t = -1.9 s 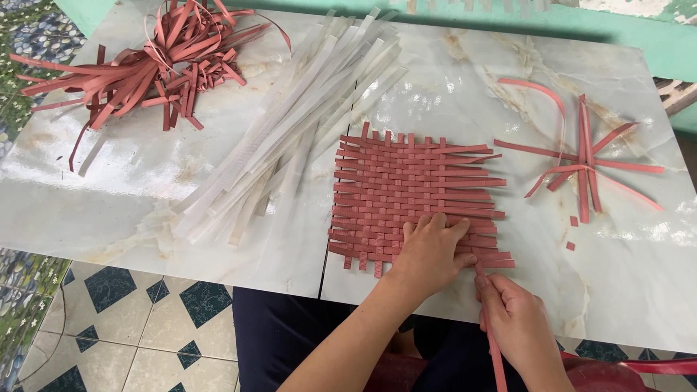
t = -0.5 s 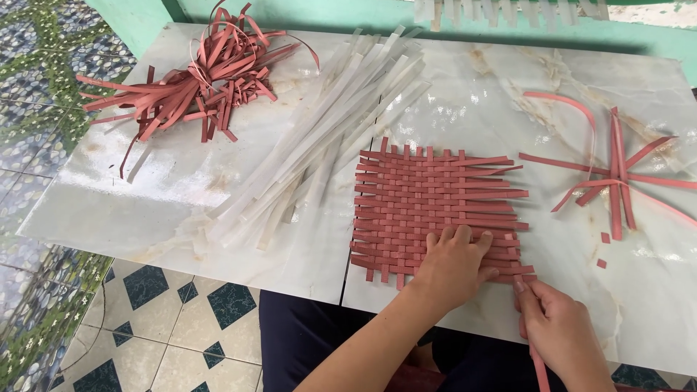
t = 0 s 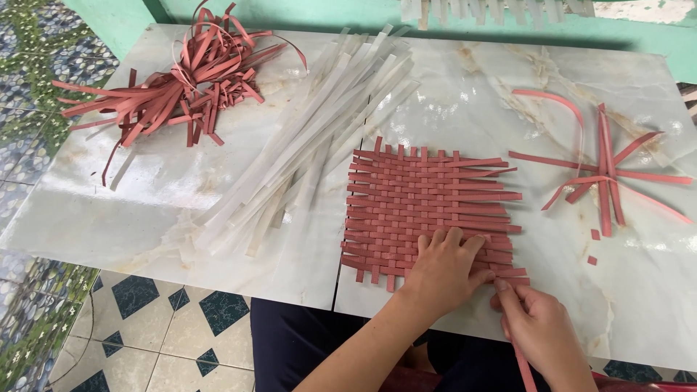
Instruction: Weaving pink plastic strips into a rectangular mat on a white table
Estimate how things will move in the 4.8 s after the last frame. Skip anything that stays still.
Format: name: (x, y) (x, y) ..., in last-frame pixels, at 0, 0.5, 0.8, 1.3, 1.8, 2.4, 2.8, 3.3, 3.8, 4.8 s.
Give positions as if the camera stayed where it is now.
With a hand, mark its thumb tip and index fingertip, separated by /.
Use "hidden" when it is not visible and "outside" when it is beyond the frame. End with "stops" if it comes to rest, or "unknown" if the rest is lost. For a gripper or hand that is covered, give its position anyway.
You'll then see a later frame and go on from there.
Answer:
left hand: (493, 272)/(483, 239) (459, 253)/(471, 249) (450, 242)/(474, 235) (465, 244)/(480, 233) (463, 240)/(479, 231) (458, 236)/(477, 230) (464, 228)/(478, 235) (467, 226)/(480, 242) (464, 233)/(488, 228) (473, 234)/(482, 227)
right hand: (499, 279)/(492, 316) (501, 287)/(505, 331) (504, 290)/(507, 330) (501, 285)/(506, 332) (502, 287)/(504, 331) (513, 301)/(506, 332) (510, 298)/(509, 330) (504, 287)/(508, 336) (507, 292)/(507, 332) (510, 294)/(508, 333)

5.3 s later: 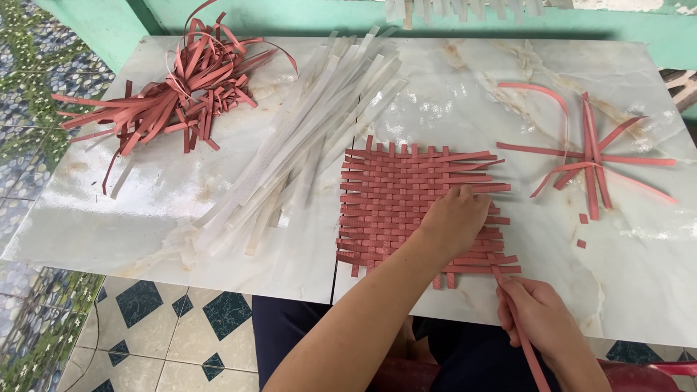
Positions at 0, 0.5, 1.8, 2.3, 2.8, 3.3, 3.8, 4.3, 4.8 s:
single pink plastic strip: (518, 327) (513, 337) (523, 328) (528, 323) (522, 323) (531, 314) (516, 319) (492, 318) (485, 299)
left hand: (459, 224)/(472, 212) (459, 230)/(479, 211) (455, 237)/(478, 224) (453, 237)/(475, 227) (461, 237)/(478, 227) (452, 245)/(479, 228) (456, 234)/(479, 227) (456, 235)/(476, 227) (452, 220)/(469, 220)
right hand: (495, 271)/(503, 310) (499, 281)/(487, 306) (518, 304)/(502, 312) (524, 303)/(509, 310) (514, 301)/(504, 310) (528, 303)/(518, 301) (508, 292)/(499, 303) (486, 287)/(478, 302) (486, 284)/(472, 311)

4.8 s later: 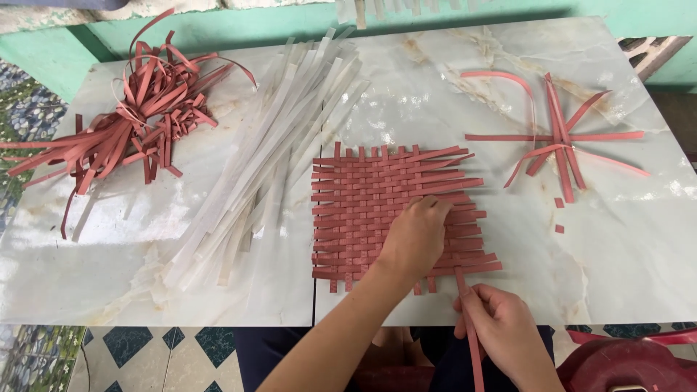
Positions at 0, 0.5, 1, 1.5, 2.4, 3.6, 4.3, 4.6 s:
single pink plastic strip: (465, 303) (463, 282) (465, 282) (468, 278) (475, 277) stops
left hand: (426, 222)/(443, 221) (452, 212)/(481, 212) (455, 201)/(477, 207) (441, 207)/(452, 209) (441, 215)/(457, 196) (436, 194)/(454, 196) (427, 194)/(457, 184) (423, 190)/(450, 185)
right hand: (465, 286)/(454, 316) (467, 287)/(459, 317) (467, 289)/(460, 320) (469, 283)/(464, 316) (491, 318)/(495, 326) (489, 307)/(488, 319) (487, 311)/(484, 317) (487, 306)/(483, 313)

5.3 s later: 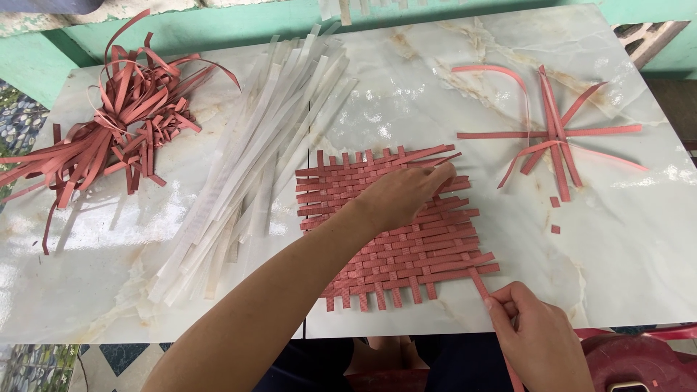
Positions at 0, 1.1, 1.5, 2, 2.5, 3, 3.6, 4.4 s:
single pink plastic strip: (475, 277) (472, 273) (473, 270) (473, 270) (472, 268) (471, 267) (469, 257) (470, 256)
left hand: (407, 195)/(440, 185) (420, 200)/(452, 175) (421, 194)/(486, 169) (430, 191)/(478, 175) (425, 211)/(439, 185) (423, 205)/(443, 174) (425, 205)/(446, 172) (424, 212)/(451, 175)
right hand: (489, 300)/(494, 316) (484, 296)/(480, 308) (486, 310)/(481, 310) (488, 310)/(482, 312) (488, 310)/(482, 314) (487, 306)/(489, 330) (485, 292)/(486, 314) (486, 293)/(495, 320)

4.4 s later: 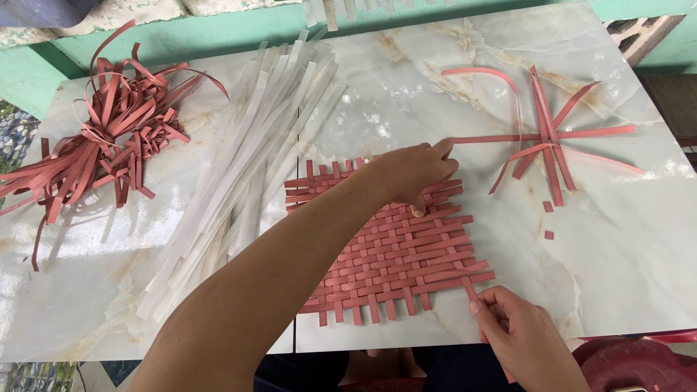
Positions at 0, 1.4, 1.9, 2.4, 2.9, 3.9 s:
left hand: (413, 219)/(440, 181) (416, 215)/(425, 180) (415, 217)/(440, 159) (411, 169)/(430, 167) (440, 159)/(434, 163) (399, 177)/(445, 159)
right hand: (475, 303)/(484, 330) (482, 301)/(482, 320) (479, 298)/(479, 313) (481, 302)/(481, 316) (481, 305)/(481, 316) (480, 313)/(488, 326)

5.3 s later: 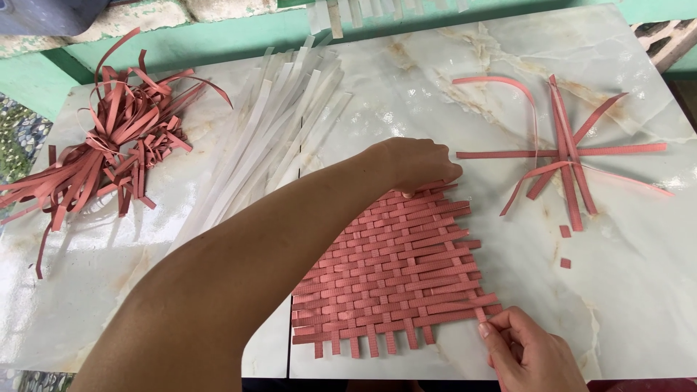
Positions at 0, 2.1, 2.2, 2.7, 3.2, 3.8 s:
single pink plastic strip: (463, 277) hidden (461, 262) (455, 263) (449, 256) (447, 260)
left hand: (406, 185)/(430, 180) (401, 185)/(452, 169) (402, 186)/(455, 168) (406, 186)/(456, 168) (401, 211)/(376, 181) (391, 221)/(387, 197)

